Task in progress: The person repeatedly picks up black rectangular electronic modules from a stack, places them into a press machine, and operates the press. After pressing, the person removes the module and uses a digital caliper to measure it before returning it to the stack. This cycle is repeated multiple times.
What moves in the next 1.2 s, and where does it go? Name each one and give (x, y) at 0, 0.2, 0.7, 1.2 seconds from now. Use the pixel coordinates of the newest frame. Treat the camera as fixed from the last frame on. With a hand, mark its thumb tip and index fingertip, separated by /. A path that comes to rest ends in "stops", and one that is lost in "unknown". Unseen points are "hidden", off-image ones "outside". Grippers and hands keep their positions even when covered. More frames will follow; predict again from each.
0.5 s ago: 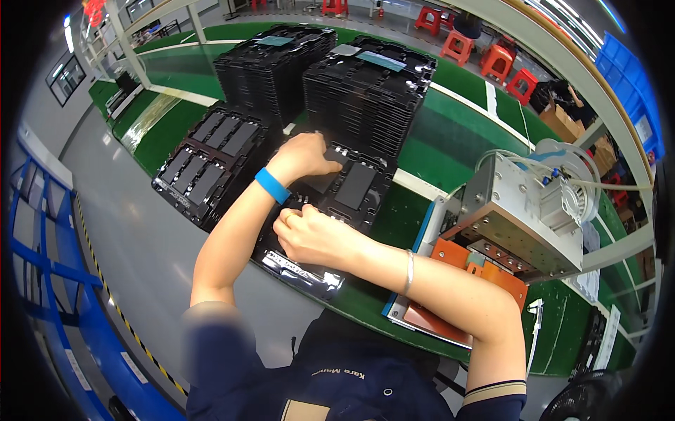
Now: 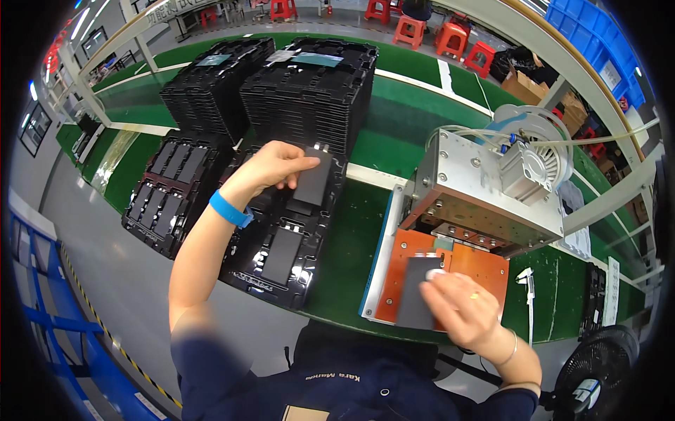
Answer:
black rectangular electronic module: (420, 292) (459, 294) (450, 293) (446, 296)
black rectangular electronic module: (312, 177) (327, 182) (334, 181) (334, 181)
left hand: (314, 160)/(294, 176) (331, 168)/(310, 179) (415, 347)/(446, 311) (413, 353)/(441, 322)
right hand: (432, 298)/(427, 287) (473, 305)/(468, 291) (460, 283)/(459, 268) (458, 289)/(454, 267)

